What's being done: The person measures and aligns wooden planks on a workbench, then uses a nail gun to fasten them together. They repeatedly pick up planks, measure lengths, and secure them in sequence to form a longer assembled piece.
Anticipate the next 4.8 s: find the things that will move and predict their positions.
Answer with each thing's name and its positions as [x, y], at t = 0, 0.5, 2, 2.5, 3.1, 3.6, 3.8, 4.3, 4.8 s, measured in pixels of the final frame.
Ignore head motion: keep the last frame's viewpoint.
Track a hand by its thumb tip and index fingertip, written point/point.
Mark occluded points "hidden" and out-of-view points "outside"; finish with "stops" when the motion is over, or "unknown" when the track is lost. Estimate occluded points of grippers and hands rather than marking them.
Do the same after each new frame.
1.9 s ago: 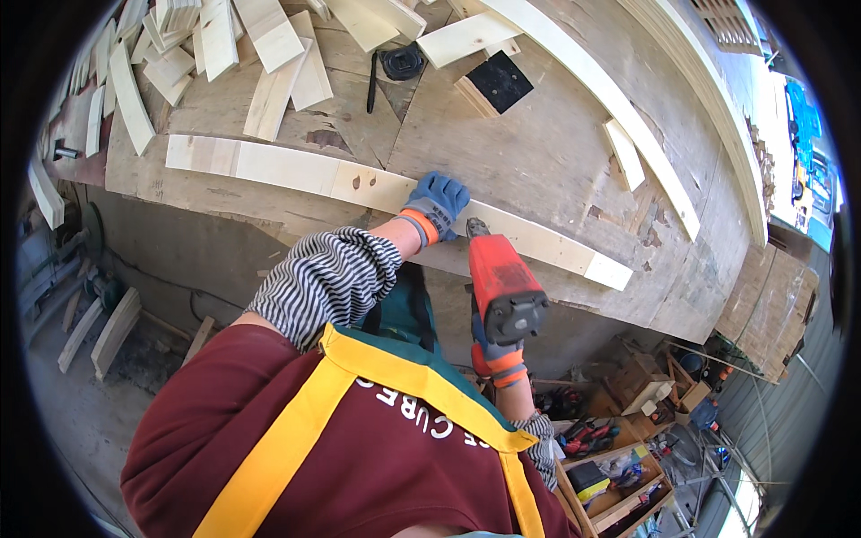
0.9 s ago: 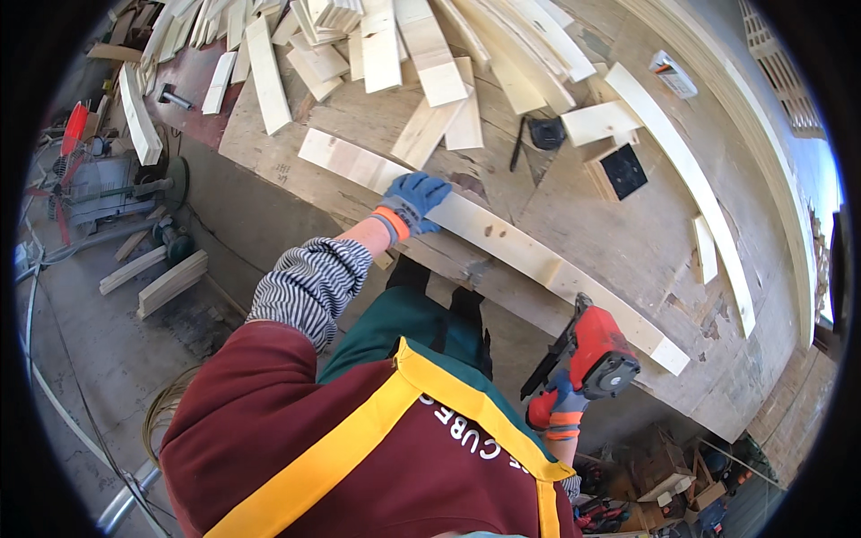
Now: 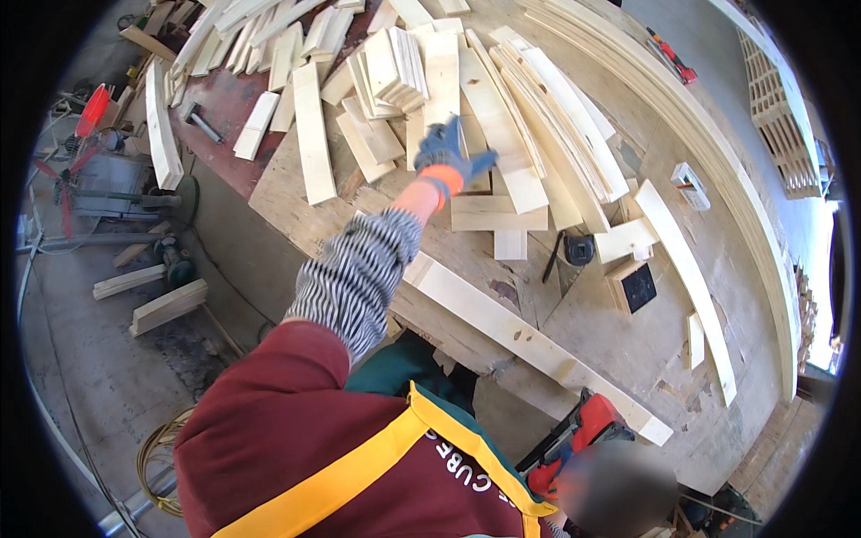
red pneumatic nail gun: [589, 428] [586, 431] [590, 435] [588, 431] [620, 470] [690, 424] [689, 430] stops
black tape measure: [577, 249] [577, 249] [577, 249] [577, 249] [577, 249] [577, 249] [577, 249] [574, 289] [471, 381]
medium pale plank with a dark knot: [441, 83] [424, 85] [488, 314] [493, 318] [495, 315] [484, 308] stops
left hand: [488, 163]/[453, 123] [435, 143]/[404, 122] [457, 317]/[492, 290] [466, 329]/[495, 284] [461, 320]/[487, 281] [481, 404]/[489, 371] [532, 318]/[532, 282] [583, 306]/[574, 284] [467, 358]/[473, 350]
right hand: [568, 437]/[574, 432] [557, 446]/[562, 439] [561, 450]/[555, 458] [559, 443]/[567, 438] [600, 480]/[609, 478] [675, 442]/[692, 436] [672, 437]/[690, 432] [610, 395]/[639, 371] [465, 393]/[473, 338]

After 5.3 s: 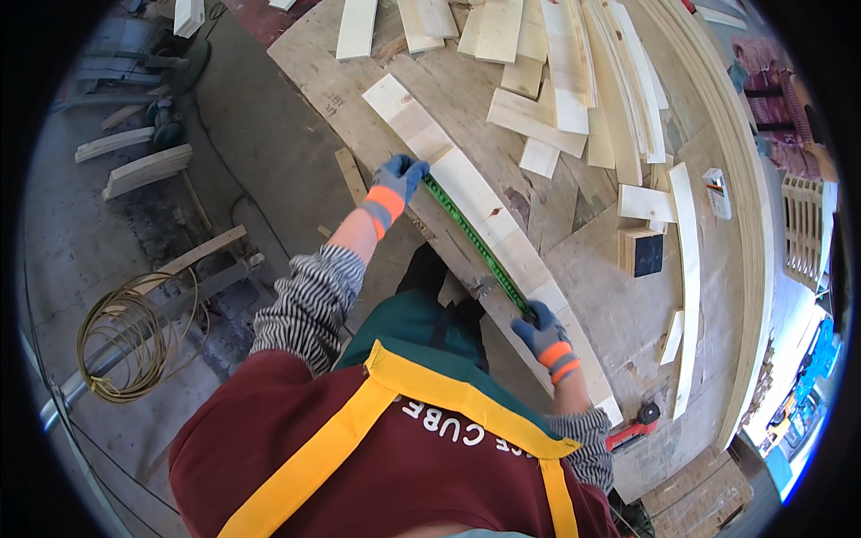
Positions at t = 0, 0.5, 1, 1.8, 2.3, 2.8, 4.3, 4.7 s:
black tape measure: [530, 316] [539, 328] [594, 395] [617, 436] [626, 433] [560, 378] [607, 227] [607, 227]
medium pale plank with a dark knot: [490, 217] [490, 217] [490, 217] [490, 217] [490, 217] [490, 217] [490, 217] [507, 241]
short pale wooden plank: [535, 124] [535, 124] [535, 124] [535, 124] [535, 124] [535, 124] [415, 125] [420, 126]
left hand: [430, 167]/[423, 173] [435, 156]/[426, 156] [396, 133]/[390, 130] [361, 93]/[351, 94] [358, 113]/[351, 113] [425, 146]/[411, 144] [379, 97]/[380, 92] [385, 102]/[388, 91]
right hand: [513, 321]/[525, 298] [522, 331]/[526, 317] [577, 398]/[581, 387] [604, 427]/[609, 434] [614, 423]/[620, 423] [546, 380]/[551, 363] [519, 254]/[554, 241] [443, 184]/[480, 155]

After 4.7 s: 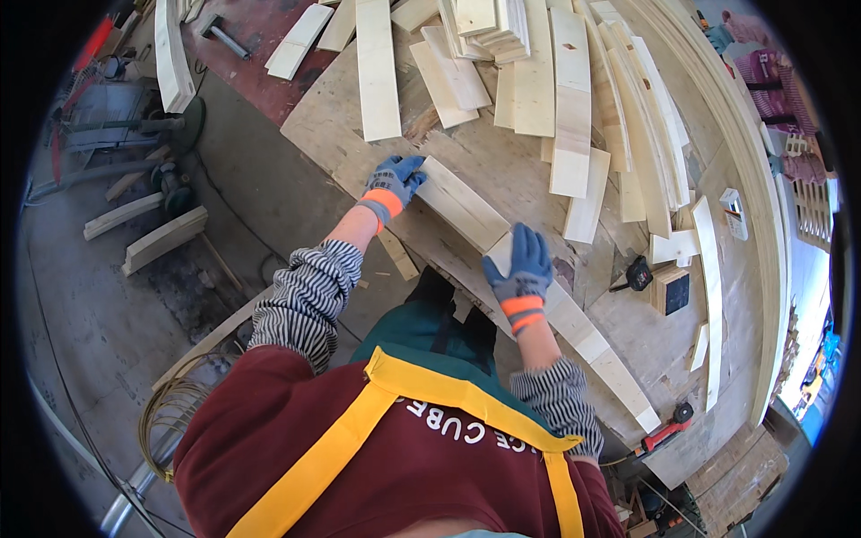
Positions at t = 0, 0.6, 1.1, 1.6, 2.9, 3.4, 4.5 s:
red pneumatic nail gun: [667, 429] [667, 429] [667, 429] [667, 429] [667, 429] [667, 429] [645, 467]
medium pale plank with a dark knot: [552, 299] [547, 292] [542, 290] [534, 287] [503, 255] stops
left hand: [417, 174]/[418, 160] [416, 182]/[415, 170] [419, 170]/[413, 163] [413, 169]/[404, 158] [528, 333]/[569, 298] [610, 403]/[635, 379] [614, 410]/[645, 384]
right hand: [492, 261]/[523, 229] [469, 247]/[499, 211] [467, 243]/[497, 208] [473, 249]/[511, 210] [601, 434]/[615, 437] [623, 411]/[644, 391] [632, 453]/[638, 454]

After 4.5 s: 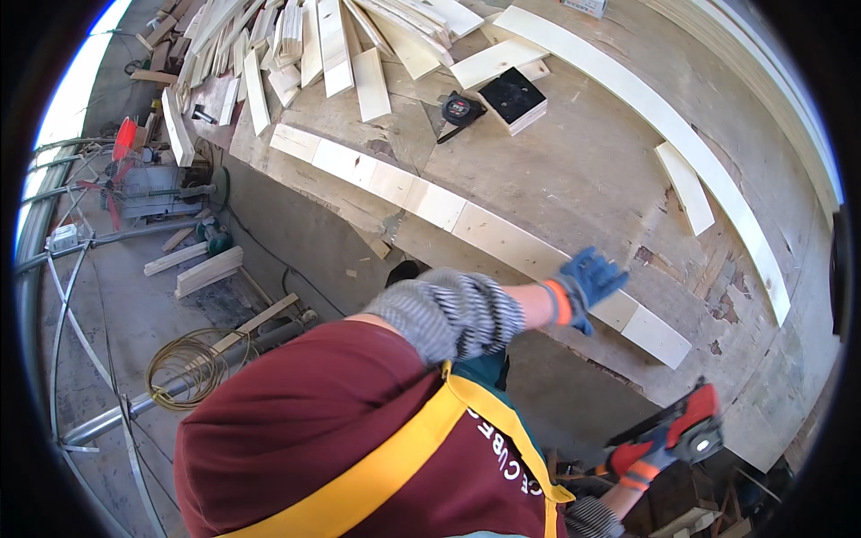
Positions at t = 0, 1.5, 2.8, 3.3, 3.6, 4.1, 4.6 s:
red pneumatic nail gun: [683, 428] [448, 276] [375, 228] [383, 243] [388, 233] [381, 228] [368, 159]
medium pale plank with a dark knot: [383, 179] [423, 192] [411, 195] [407, 197] stops
left hand: [584, 325]/[616, 270] [397, 205]/[413, 167] [375, 196]/[388, 156] stops
right hand: [660, 408]/[672, 409] [415, 300]/[430, 287] [364, 263]/[375, 241] [363, 278]/[376, 257] [365, 266]/[377, 248] [360, 266]/[367, 252] [367, 195]/[378, 192]

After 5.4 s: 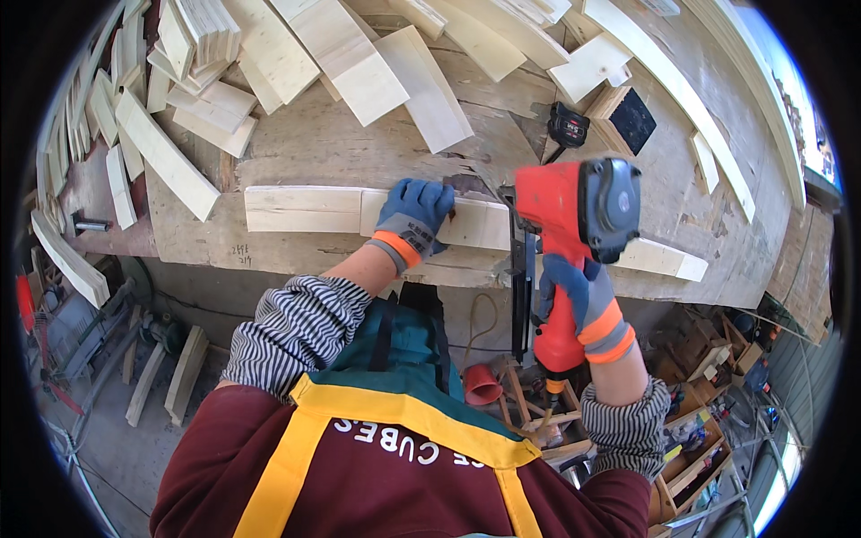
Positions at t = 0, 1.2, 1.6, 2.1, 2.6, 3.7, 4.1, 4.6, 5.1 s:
red pneumatic nail gun: [565, 229] [514, 283] [518, 283] [532, 296] [478, 288] [497, 280] stops
medium pale plank with a dark knot: [470, 222] [465, 221] [464, 221] [465, 226] [448, 219] stops
left hand: [442, 234]/[451, 191] [439, 239]/[447, 189] [441, 243]/[447, 190] [447, 254]/[445, 176] [383, 225]/[389, 181] [323, 226]/[323, 172] stops
right hand: [552, 257]/[546, 269] [475, 332]/[483, 302] [486, 324]/[489, 304] [490, 338]/[496, 315] [453, 341]/[454, 315] [462, 328]/[475, 294] [464, 326]/[469, 298] [475, 323]/[473, 316] [462, 330]/[469, 301]

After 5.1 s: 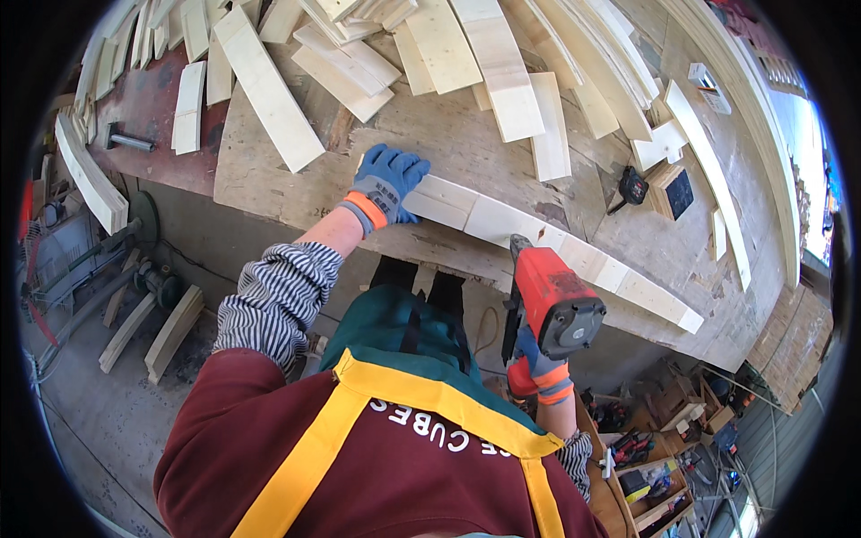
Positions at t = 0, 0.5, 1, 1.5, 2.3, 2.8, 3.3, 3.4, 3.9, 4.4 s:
red pneumatic nail gun: [552, 300] [534, 276] [517, 256] [505, 258] [517, 253] [525, 249] [522, 257] [524, 258] [518, 273] [509, 277]
left hand: [413, 216]/[423, 164] [414, 214]/[423, 168] [418, 213]/[428, 170] [422, 213]/[433, 169] [394, 212]/[403, 153] [395, 204]/[402, 145] [395, 208]/[403, 151] [396, 209]/[404, 152] stops
right hand: [515, 335]/[523, 311] [508, 311]/[507, 300] [482, 311]/[487, 281] [482, 306]/[481, 299] [502, 298]/[505, 314] [511, 293]/[510, 296] [501, 303]/[496, 285] [500, 305]/[495, 288] [489, 320]/[493, 290] [485, 317]/[482, 292]

